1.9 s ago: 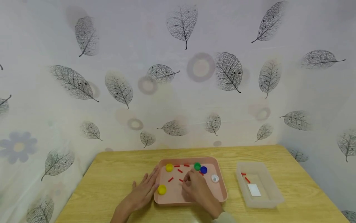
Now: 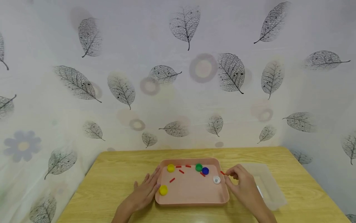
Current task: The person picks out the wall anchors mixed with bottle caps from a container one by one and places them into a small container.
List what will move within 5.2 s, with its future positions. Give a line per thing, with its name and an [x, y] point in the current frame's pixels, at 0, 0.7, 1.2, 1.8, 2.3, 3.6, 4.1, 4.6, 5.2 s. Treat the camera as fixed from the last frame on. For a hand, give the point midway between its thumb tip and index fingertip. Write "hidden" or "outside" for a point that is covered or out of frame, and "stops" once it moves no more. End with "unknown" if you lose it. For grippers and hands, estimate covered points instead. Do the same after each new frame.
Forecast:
red wall anchor: [222, 173] [242, 167] [246, 168] [250, 169] hidden hidden [261, 190] stops
right hand: [226, 177] [245, 172] unknown

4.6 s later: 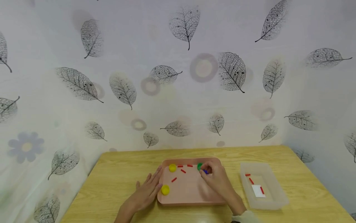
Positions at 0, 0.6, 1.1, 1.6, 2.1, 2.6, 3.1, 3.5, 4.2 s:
red wall anchor: [174, 180] [174, 180] [174, 180] [173, 179] [173, 181] [175, 181] [180, 181] [191, 183] [209, 179]
right hand: [201, 172] [184, 173] [177, 176] [174, 180] [175, 182] [176, 183] [182, 183] [193, 186] [212, 183]

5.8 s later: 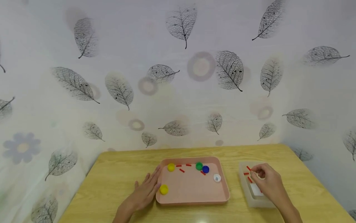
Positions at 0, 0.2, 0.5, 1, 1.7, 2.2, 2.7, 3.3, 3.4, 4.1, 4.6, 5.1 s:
red wall anchor: [249, 168] [249, 168] [249, 169] [247, 177] hidden hidden hidden hidden hidden hidden hidden hidden

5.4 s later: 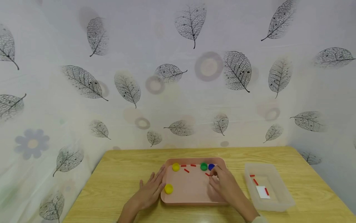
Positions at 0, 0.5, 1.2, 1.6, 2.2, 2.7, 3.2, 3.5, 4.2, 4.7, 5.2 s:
red wall anchor: [207, 175] [212, 176] [222, 175] [228, 172] [240, 167] [249, 166] [255, 167] [258, 167] [259, 169] [266, 183] [266, 183]
right hand: [210, 177] [214, 179] [226, 179] [232, 176] [244, 172] [253, 171] [259, 171] stops

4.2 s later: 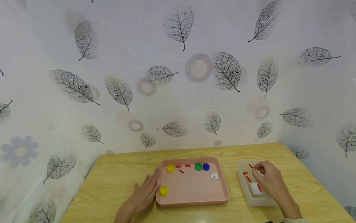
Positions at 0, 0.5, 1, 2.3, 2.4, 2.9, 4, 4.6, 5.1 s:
red wall anchor: [251, 166] [257, 180] stops

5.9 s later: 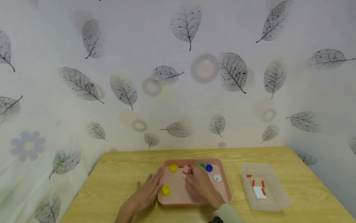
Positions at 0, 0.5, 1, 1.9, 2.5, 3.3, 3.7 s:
red wall anchor: [185, 173] [191, 176] [200, 176] [222, 175] [239, 169] [253, 169] [254, 170]
right hand: [187, 175] [195, 178] [203, 180] [225, 179] [243, 174] [257, 174] [258, 175]

